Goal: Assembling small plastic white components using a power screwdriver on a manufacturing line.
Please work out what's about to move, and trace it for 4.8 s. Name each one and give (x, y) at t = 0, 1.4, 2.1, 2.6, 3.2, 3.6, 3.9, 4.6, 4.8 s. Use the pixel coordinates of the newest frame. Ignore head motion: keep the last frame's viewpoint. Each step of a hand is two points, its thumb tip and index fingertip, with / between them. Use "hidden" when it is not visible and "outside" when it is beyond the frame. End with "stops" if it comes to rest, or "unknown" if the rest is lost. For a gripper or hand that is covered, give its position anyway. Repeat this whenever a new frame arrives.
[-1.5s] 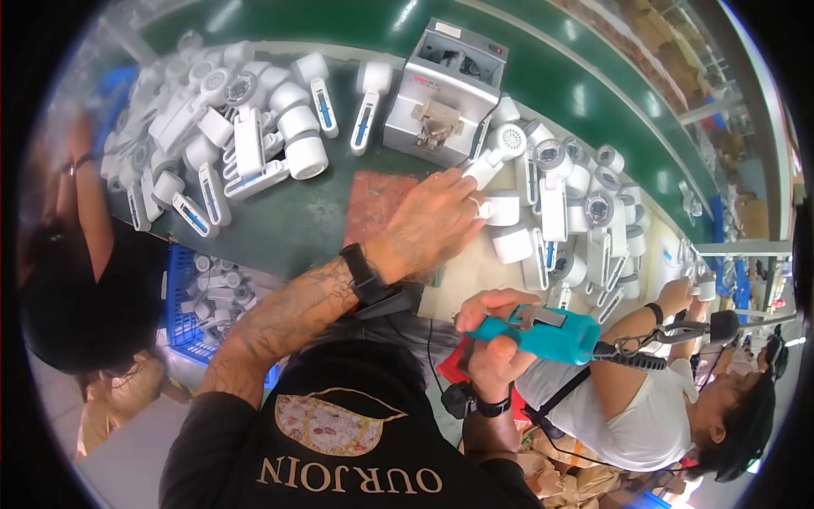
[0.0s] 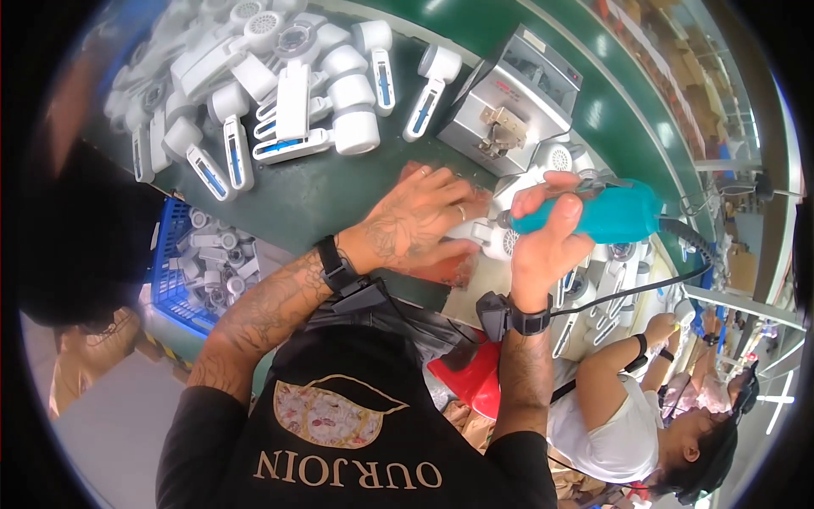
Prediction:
teal power screwdriver: (598, 214) (608, 240) (585, 237) (595, 376) (565, 363) (564, 387) (564, 371) (578, 332) (618, 306)
white handheld fan: (481, 235) (482, 233) (475, 226) (265, 43) hidden hidden hidden hidden hidden
white handheld fan: hidden hidden hidden hidden (555, 245) (555, 245) (543, 206) (481, 245) (479, 245)
left hand: (470, 247)/(483, 210) (466, 234)/(485, 206) (467, 232)/(481, 201) (241, 87)/(236, 66) (479, 185)/(503, 164) (578, 262)/(558, 229) (566, 251)/(557, 225) (466, 256)/(477, 231) (473, 241)/(475, 214)
right hand: (574, 197)/(547, 179) (593, 223)/(561, 193) (554, 224)/(534, 216) (606, 393)/(576, 337) (538, 380)/(525, 323) (532, 396)/(528, 341) (536, 381)/(528, 327) (551, 336)/(533, 282) (616, 313)/(579, 241)

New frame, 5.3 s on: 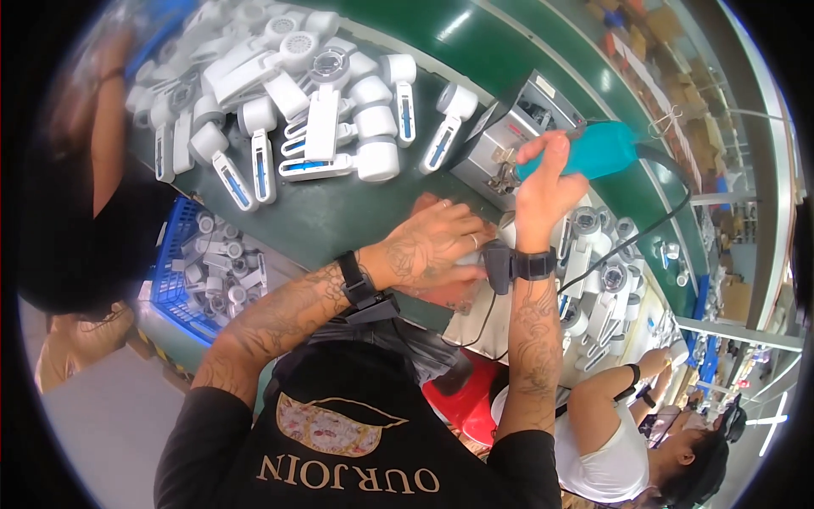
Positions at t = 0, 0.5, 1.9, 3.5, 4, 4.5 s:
teal power screwdriver: (585, 153) (592, 241) (601, 251) (563, 397) (559, 413) (561, 411)
white handheld fan: (547, 299) (547, 299) (547, 299) (547, 299) (547, 299) (519, 301)
left hand: (476, 273)/(489, 240) (476, 270)/(487, 238) (472, 263)/(490, 240) (325, 2)/outside (544, 301)/(562, 285) (517, 329)/(532, 308)
right hand: (563, 136)/(543, 133) (573, 227)/(548, 208) (585, 225)/(560, 211) (539, 407)/(527, 359) (533, 425)/(524, 375) (538, 425)/(527, 376)

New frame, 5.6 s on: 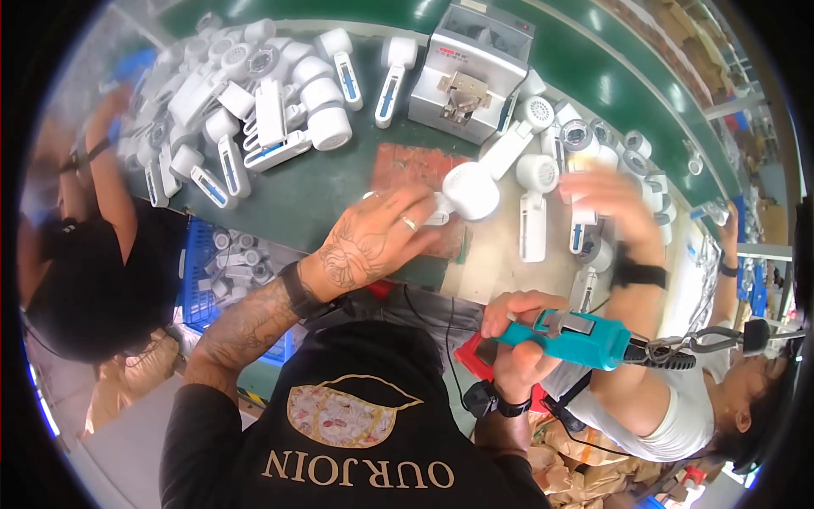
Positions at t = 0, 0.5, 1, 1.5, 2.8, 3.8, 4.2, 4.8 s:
teal power screwdriver: (570, 338) (563, 327) (556, 284) (608, 173) (557, 154) (534, 66) (564, 185) (558, 186)
white handheld fan: (448, 201) (445, 219) (456, 228) (461, 205) (460, 205) (459, 189) (460, 203) (447, 193)
left hand: (418, 231)/(429, 207) (433, 236)/(447, 193) (441, 238)/(447, 212) (456, 215)/(464, 186) (459, 221)/(468, 185) (450, 206)/(461, 180) (451, 211)/(460, 186) (446, 210)/(451, 179)
right hand: (533, 359)/(519, 296) (523, 345)/(511, 284) (514, 289)/(507, 247) (608, 158)/(562, 125) (523, 142)/(506, 144) (509, 57)/(489, 69) (534, 172)/(515, 157) (521, 176)/(508, 176)

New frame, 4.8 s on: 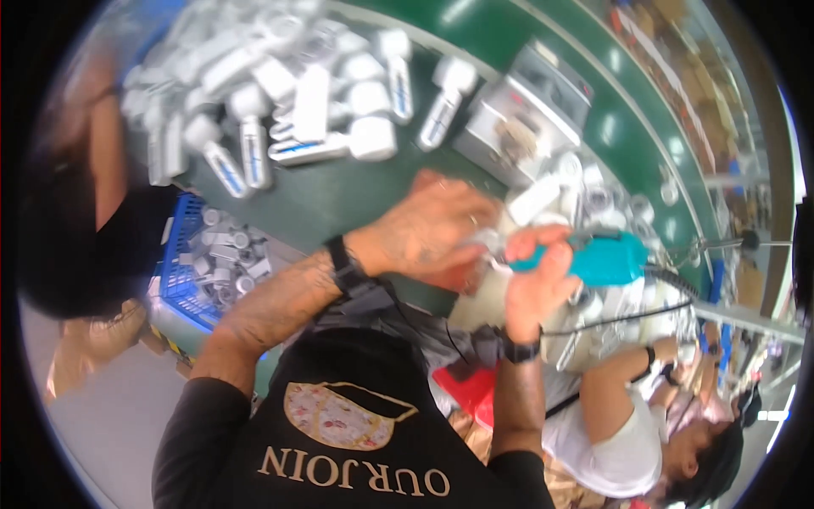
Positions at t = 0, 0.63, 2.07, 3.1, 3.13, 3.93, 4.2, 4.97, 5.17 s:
teal power screwdriver: (588, 261) (575, 357) (587, 374) (604, 172) (613, 190) (597, 222) (620, 164) (603, 261) (594, 262)
white handheld fan: (547, 262) (547, 262) (513, 264) (495, 242) stops
left hand: (478, 252)/(489, 224) (152, 81)/(154, 64) (500, 277)/(507, 250) (485, 255)/(496, 222) (486, 254)/(497, 221) (488, 253)/(500, 223) (486, 254)/(496, 221) (482, 248)/(500, 224) (481, 250)/(496, 226)
right hand: (561, 247)/(545, 238) (561, 366)/(542, 308) (574, 384)/(560, 326) (586, 152)/(561, 144) (592, 169)/(565, 157) (574, 204)/(549, 199) (599, 138)/(571, 130) (588, 251)/(565, 219) (573, 247)/(554, 228)

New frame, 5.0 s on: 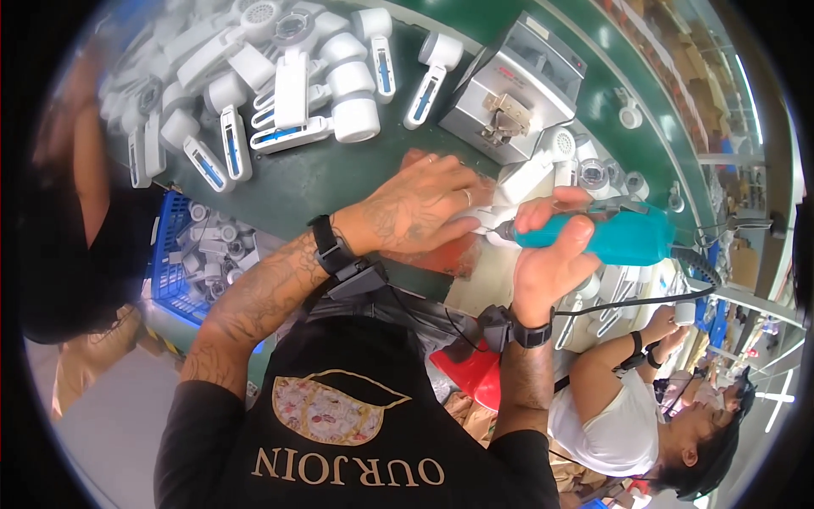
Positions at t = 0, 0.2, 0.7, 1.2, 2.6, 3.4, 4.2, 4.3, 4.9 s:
teal power screwdriver: (602, 235) (592, 237) (591, 233) (586, 336) (590, 336) (636, 217) (609, 186) (610, 205) (593, 206)
white handheld fan: hidden hidden hidden hidden (536, 231) (494, 220) (488, 225) stops
left hand: (471, 225)/(489, 198) (470, 227)/(485, 201) (457, 243)/(475, 216) (145, 53)/(142, 34) (510, 243)/(517, 216) (482, 226)/(488, 198) (475, 236)/(490, 200) stops
right hand: (587, 225)/(559, 192) (569, 221)/(548, 201) (559, 224)/(549, 212) (571, 334)/(547, 297) (577, 343)/(564, 286) (647, 208)/(599, 162) (585, 156)/(557, 143) (595, 186)/(567, 162) (575, 194)/(547, 181)

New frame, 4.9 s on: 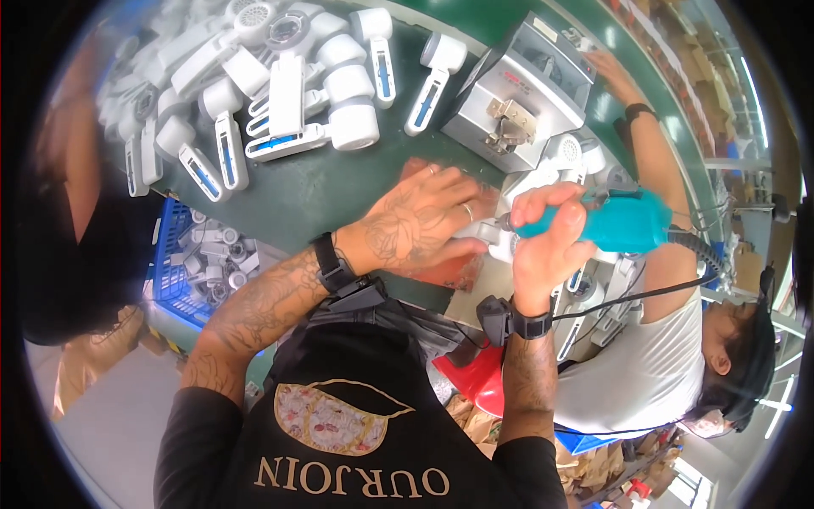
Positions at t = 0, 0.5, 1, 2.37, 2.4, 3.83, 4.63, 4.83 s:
teal power screwdriver: (600, 221) (627, 165) (616, 148) (592, 239) (591, 237) (585, 379) (584, 383) (582, 343)
white handheld fan: hidden hidden hidden hidden hidden (577, 286) (563, 261) (528, 243)
left hand: (477, 248)/(489, 210) (477, 242)/(486, 205) (469, 231)/(485, 206) (463, 230)/(485, 202) (462, 238)/(484, 212) (196, 2)/outside (530, 273)/(540, 243) (487, 247)/(502, 221)
right hand: (582, 210)/(553, 192) (603, 136)/(564, 129) (594, 122)/(560, 119) (553, 228)/(534, 214) (566, 236)/(542, 217) (560, 395)/(552, 332) (555, 385)/(559, 339) (562, 354)/(549, 300)

